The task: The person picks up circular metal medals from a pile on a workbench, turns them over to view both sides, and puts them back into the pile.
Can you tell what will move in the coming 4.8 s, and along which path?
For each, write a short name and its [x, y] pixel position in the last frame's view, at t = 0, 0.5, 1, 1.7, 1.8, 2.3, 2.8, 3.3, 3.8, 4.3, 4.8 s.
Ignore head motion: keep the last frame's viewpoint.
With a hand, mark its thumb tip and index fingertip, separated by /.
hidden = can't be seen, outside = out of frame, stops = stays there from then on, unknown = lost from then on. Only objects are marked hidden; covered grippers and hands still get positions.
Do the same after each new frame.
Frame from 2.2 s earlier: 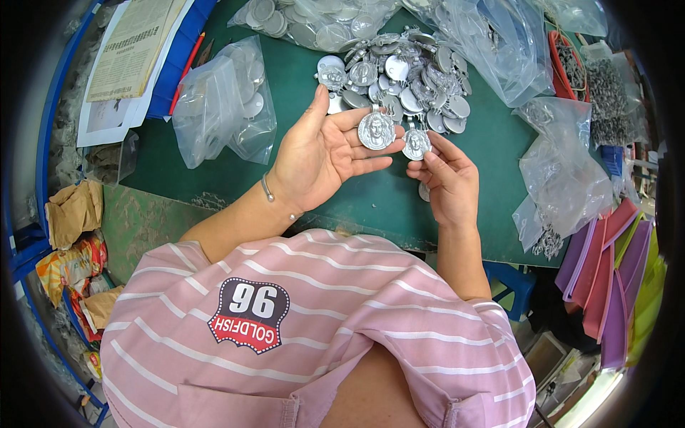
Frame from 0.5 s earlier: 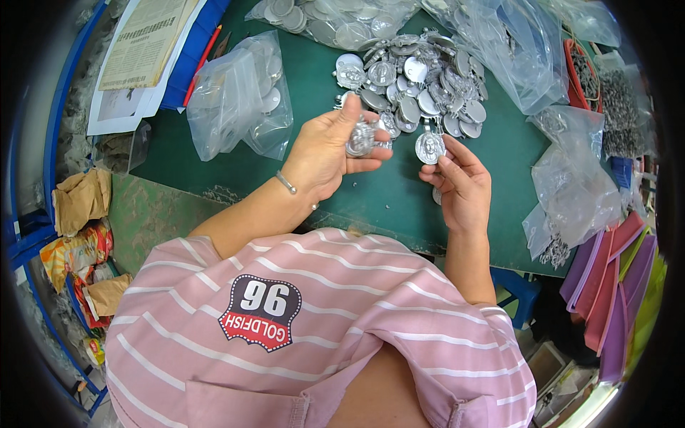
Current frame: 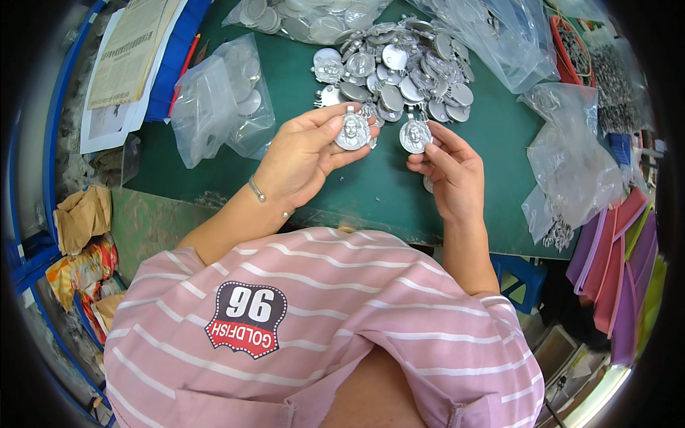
silver medal: [351, 131] [364, 162] hidden hidden hidden hidden hidden hidden hidden hidden hidden
silver medal: [415, 136] [404, 138] [338, 162] [349, 162] [348, 161] [333, 173] hidden hidden hidden hidden hidden
silver medal: hidden hidden [399, 96] [387, 126] [386, 131] [339, 150] [339, 163] [335, 147] [339, 151] hidden hidden
silver medal: hidden hidden hidden hidden hidden [354, 93] [375, 156] [371, 140] [376, 142] [337, 156] [347, 165]
left hand: [339, 110]/[360, 108] [351, 125]/[377, 138] [348, 133]/[357, 132] [364, 138]/[368, 134] [358, 129]/[368, 133] [342, 136]/[354, 138] [360, 148]/[359, 148] [350, 128]/[352, 133] [354, 133]/[352, 133] [323, 128]/[341, 135] [343, 135]/[350, 137]
right hand: [428, 144]/[425, 123] [416, 158]/[417, 136] [410, 89]/[411, 83] unknown

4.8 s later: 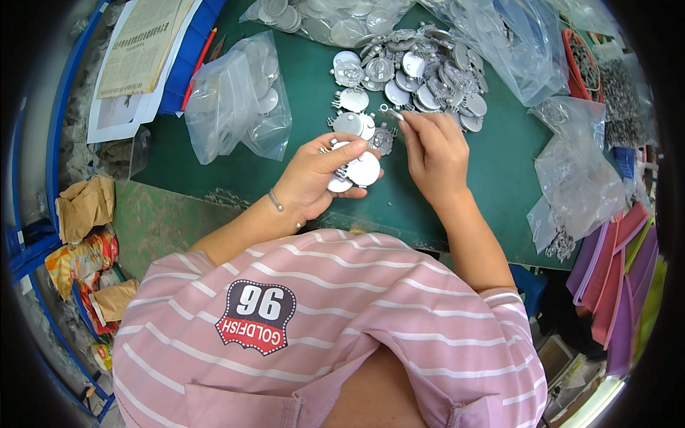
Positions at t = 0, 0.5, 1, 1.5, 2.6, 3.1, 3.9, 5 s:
silver medal: [363, 169] [374, 189] [372, 187] [373, 187] [369, 192] [370, 194] [368, 192] hidden
silver medal: [395, 113] [380, 161] [388, 158] [388, 160] [385, 166] [386, 169] [383, 167] [373, 188]
silver medal: hidden [415, 124] [415, 124] [415, 124] [415, 122] [413, 127] [413, 149] [395, 160]
left hand: [360, 139]/[366, 141] [382, 164]/[382, 156] [377, 159]/[375, 153] [376, 158]/[376, 153] [373, 168]/[373, 161] [374, 171]/[373, 162] [371, 170]/[372, 163] [367, 153]/[374, 159]
right hand: [401, 133]/[405, 117] [391, 156]/[387, 149] [410, 155]/[399, 148] [409, 157]/[396, 148] [412, 134]/[426, 112] [411, 140]/[414, 111] [426, 153]/[426, 130] [407, 160]/[400, 154]

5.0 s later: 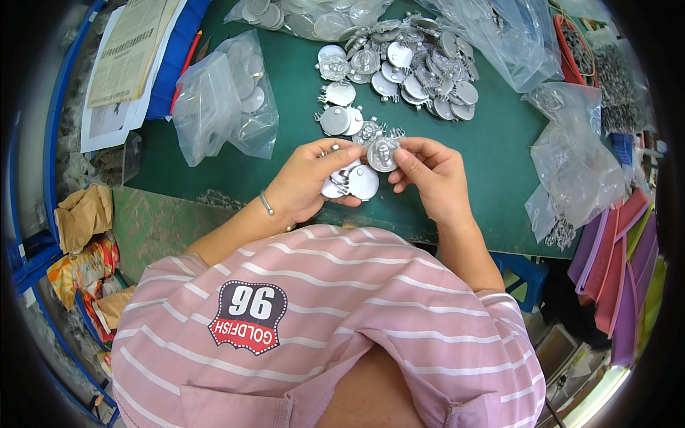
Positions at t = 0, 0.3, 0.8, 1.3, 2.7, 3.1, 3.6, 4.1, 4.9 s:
silver medal: [383, 153] [381, 156] [395, 136] hidden hidden hidden hidden hidden hidden
silver medal: hidden hidden [406, 152] [458, 140] [322, 146] [335, 155] [320, 168] hidden hidden
silver medal: hidden hidden hidden [365, 134] [375, 145] [371, 142] [321, 168] hidden hidden
silver medal: hidden hidden hidden hidden [354, 120] [354, 120] [379, 100] [369, 139] [369, 142]
left hand: [355, 147]/[364, 153] [346, 133]/[366, 149] [371, 110]/[381, 105] [498, 1]/[486, 9] [349, 146]/[352, 141] [340, 130]/[351, 136] [330, 141]/[337, 148] [347, 143]/[349, 139] [345, 142]/[348, 140]
right hand: [397, 152]/[389, 146] [391, 164]/[390, 151] [398, 159]/[415, 143] [474, 147]/[467, 138] [394, 140]/[383, 134] [385, 156]/[381, 145] [376, 106]/[383, 101] [388, 143]/[378, 131] unknown

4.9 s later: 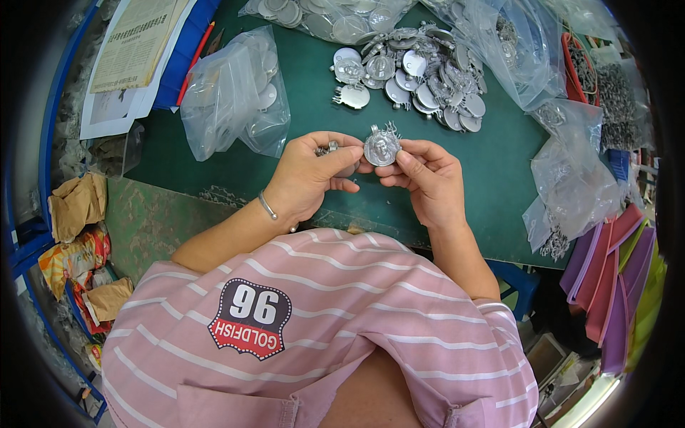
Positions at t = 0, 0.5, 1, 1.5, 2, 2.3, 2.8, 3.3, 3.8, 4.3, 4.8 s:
silver medal: [381, 148] [381, 148] [348, 155] [340, 164] [351, 170] [349, 175] [352, 183] [347, 173] [333, 172] [350, 177] [346, 180]
silver medal: [382, 143] [382, 143] [382, 143] [407, 127] [387, 139] [374, 143] [380, 156] [459, 185] hidden hidden hidden
silver medal: [354, 96] [354, 96] [354, 96] [354, 96] [354, 96] [354, 96] [354, 96] [354, 96] [350, 94] [382, 146] [384, 149]
left hand: [358, 146]/[360, 144] [357, 144]/[358, 142] [323, 117]/[357, 131] [350, 144]/[348, 140] [361, 145]/[361, 140] [362, 152]/[363, 141] [369, 164]/[368, 152] [358, 150]/[359, 142] [344, 146]/[343, 142] [364, 149]/[365, 144] [360, 146]/[366, 147]

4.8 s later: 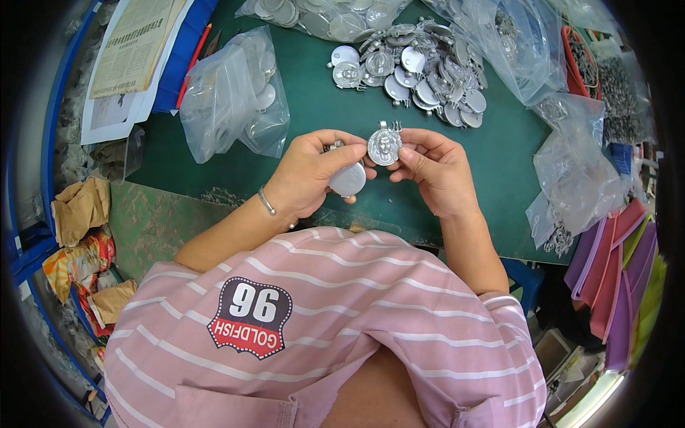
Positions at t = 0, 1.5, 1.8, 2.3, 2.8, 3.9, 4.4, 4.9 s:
silver medal: [384, 147] [346, 173] [342, 173] [342, 177] hidden hidden hidden hidden
silver medal: hidden [400, 137] [394, 135] [384, 152] [372, 147] [352, 180] [349, 188] [344, 185]
silver medal: hidden [350, 101] [350, 101] [350, 101] [350, 101] [376, 138] [382, 150] [364, 153]
left hand: [360, 145]/[366, 146] [358, 142]/[358, 147] [358, 145]/[359, 144] [361, 150]/[362, 143] [348, 129]/[362, 140] [366, 146]/[369, 148] [358, 141]/[365, 147] [338, 117]/[371, 130]
right hand: [402, 148]/[394, 135] [403, 144]/[426, 139] [394, 145]/[413, 128] [393, 145]/[391, 121] [389, 164]/[381, 142] [389, 153]/[389, 144] [397, 154]/[391, 147] [385, 171]/[406, 141]

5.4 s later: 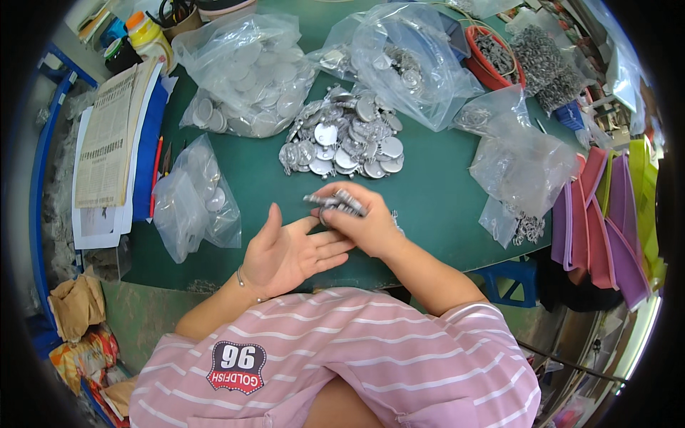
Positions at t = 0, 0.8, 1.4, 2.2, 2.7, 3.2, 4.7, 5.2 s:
pile of silver medals: [342, 134] [342, 135] [342, 136] [349, 146] [347, 148] [341, 154] stops
silver medal: hidden hidden hidden hidden hidden [366, 192] [351, 228] [322, 232]
left hand: [272, 198]/[337, 209] [311, 147]/[292, 122] [353, 188]/[309, 127] [348, 178]/[309, 126] [352, 175]/[312, 122] [338, 192]/[322, 154] [335, 226]/[340, 217] [290, 190]/[344, 206]
right hand: [329, 215]/[323, 191] [375, 129]/[388, 107] [352, 158]/[368, 130] [421, 234]/[425, 225] [336, 297]/[334, 288] [363, 205]/[365, 192] [370, 225]/[358, 215] [371, 208]/[372, 194]

